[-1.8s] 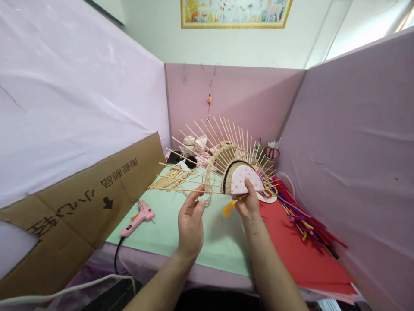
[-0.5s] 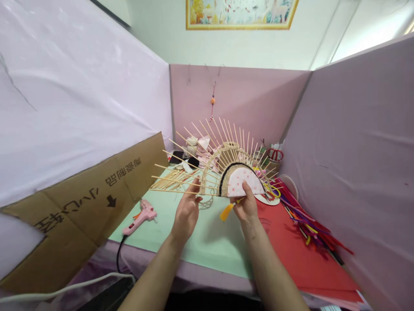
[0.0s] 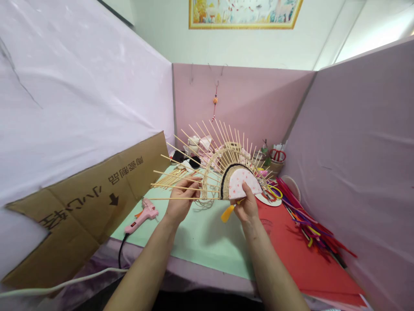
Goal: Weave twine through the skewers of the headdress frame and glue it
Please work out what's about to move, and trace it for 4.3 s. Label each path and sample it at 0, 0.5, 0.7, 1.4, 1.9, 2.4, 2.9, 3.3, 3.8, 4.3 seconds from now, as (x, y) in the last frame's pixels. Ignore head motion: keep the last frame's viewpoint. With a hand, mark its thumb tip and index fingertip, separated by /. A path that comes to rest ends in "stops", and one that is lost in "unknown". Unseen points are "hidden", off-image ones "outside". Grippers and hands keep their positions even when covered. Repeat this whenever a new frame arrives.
fan-shaped skewer headdress frame: (235, 169) (230, 172) (231, 172) (234, 170) (232, 170) (233, 170) (242, 169) (254, 172) (253, 175) (251, 175)
jute twine strand: (203, 202) (206, 203) (206, 201) (206, 202) (204, 202) (200, 196) (198, 193) (204, 194) (193, 193) (188, 192)
left hand: (199, 182)/(199, 180) (199, 183)/(196, 186) (202, 184)/(201, 191) (201, 196)/(200, 192) (194, 188)/(197, 191) (205, 211)/(204, 201) (203, 200)/(202, 188) (200, 188)/(197, 187) (188, 185)/(186, 182) (184, 185)/(180, 180)
right hand: (241, 182)/(241, 180) (235, 183)/(235, 182) (236, 183)/(234, 182) (241, 183)/(241, 181) (236, 184)/(237, 183) (239, 183)/(239, 183) (247, 181)/(248, 181) (258, 184)/(259, 182) (255, 187)/(257, 184) (252, 188)/(255, 186)

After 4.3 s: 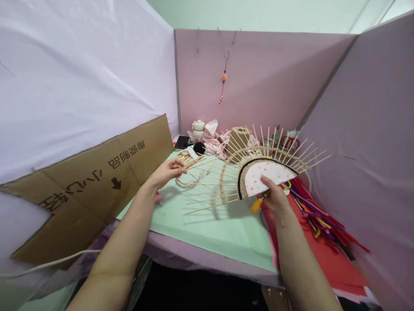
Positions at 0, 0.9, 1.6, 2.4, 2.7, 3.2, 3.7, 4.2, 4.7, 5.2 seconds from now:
fan-shaped skewer headdress frame: (260, 163) (248, 160) (242, 153) (237, 156) (242, 155) (243, 154) (222, 150) (210, 169) (209, 182) (198, 182)
jute twine strand: (191, 179) (196, 176) (204, 179) (208, 185) (207, 182) (193, 177) (211, 171) (231, 164) (253, 157) (250, 168)
left hand: (187, 171)/(183, 167) (224, 176)/(222, 177) (200, 177)/(190, 162) (196, 166)/(202, 162) (200, 170)/(195, 165) (222, 164)/(223, 162) (196, 129)/(200, 128) (206, 137)/(208, 140) (204, 146)/(205, 147) (187, 149)/(188, 150)
right hand: (260, 177)/(263, 175) (252, 172)/(253, 170) (246, 166)/(247, 165) (237, 171)/(237, 171) (244, 169)/(243, 169) (237, 173)/(238, 168) (224, 178)/(227, 168) (247, 152)/(250, 144) (235, 147)/(234, 146) (252, 153)/(251, 153)

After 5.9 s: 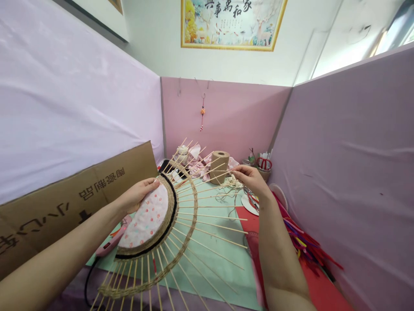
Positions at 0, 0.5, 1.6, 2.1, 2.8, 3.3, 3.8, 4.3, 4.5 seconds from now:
fan-shaped skewer headdress frame: (170, 220) (167, 223) (178, 210) (171, 212) (168, 215) (167, 215) (168, 213) (185, 196) (192, 189)
jute twine strand: (229, 193) (229, 193) hidden (225, 200) (225, 196) (225, 195) (224, 198) (212, 213) (214, 203)
left hand: (163, 184)/(164, 183) (162, 186)/(163, 187) (164, 177)/(167, 177) (156, 179)/(158, 178) (158, 183)/(159, 183) (158, 183)/(158, 183) (154, 181)/(157, 180) (165, 170)/(168, 170) (169, 167)/(173, 167)

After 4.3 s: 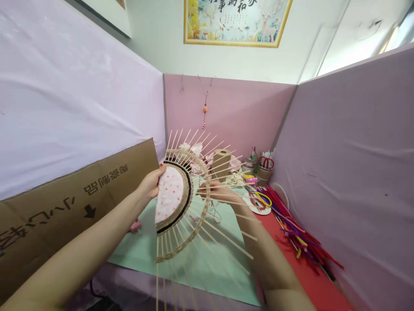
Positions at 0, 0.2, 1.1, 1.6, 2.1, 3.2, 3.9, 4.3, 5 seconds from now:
fan-shaped skewer headdress frame: (188, 193) (195, 186) (213, 203) (207, 211) (205, 213) (203, 217) (202, 218) (202, 218) (198, 220)
jute twine strand: (214, 210) (216, 201) (224, 197) (218, 195) (218, 197) (229, 189) (238, 180) (241, 176) (235, 190)
left hand: (168, 167)/(171, 167) (172, 164)/(176, 164) (191, 176)/(191, 178) (186, 174)/(192, 164) (194, 172)/(204, 163) (207, 167)/(209, 171) (215, 169)/(207, 172) (215, 168)/(207, 172) (208, 169)/(200, 174)
right hand: (199, 194)/(199, 196) (208, 186)/(204, 185) (222, 167)/(220, 164) (216, 173)/(213, 170) (215, 174)/(212, 171) (222, 178)/(220, 179) (249, 159)/(249, 156) (252, 149)/(252, 144) (251, 171)/(248, 171)

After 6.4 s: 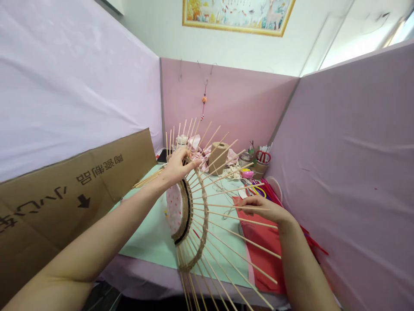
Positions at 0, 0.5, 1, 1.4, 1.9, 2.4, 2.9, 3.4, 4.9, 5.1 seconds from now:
fan-shaped skewer headdress frame: (188, 208) (191, 208) (190, 210) (190, 210) (191, 210) (190, 210) (192, 208) (195, 204) (196, 208) (196, 208)
pink hot glue gun: (123, 203) (123, 203) (123, 203) (123, 203) (123, 203) (123, 203) (123, 203) hidden (181, 182) (182, 180)
jute twine strand: (228, 206) (223, 199) (224, 201) (224, 202) (224, 202) (225, 202) (223, 202) (221, 206) stops
left hand: (200, 160)/(191, 161) (204, 162)/(194, 161) (198, 161)/(196, 162) (204, 168)/(198, 160) (202, 165)/(198, 160) (202, 166)/(197, 160) (193, 167)/(199, 157) (150, 191)/(153, 176) (179, 184)/(185, 191) (180, 182)/(188, 188)
right hand: (241, 209)/(238, 213) (210, 174)/(208, 166) (212, 182)/(208, 181) (211, 182)/(208, 181) (211, 183)/(207, 181) (212, 182)/(208, 179) (211, 175)/(211, 176) (215, 171)/(216, 172) (218, 172)/(221, 175) (218, 172)/(221, 175)

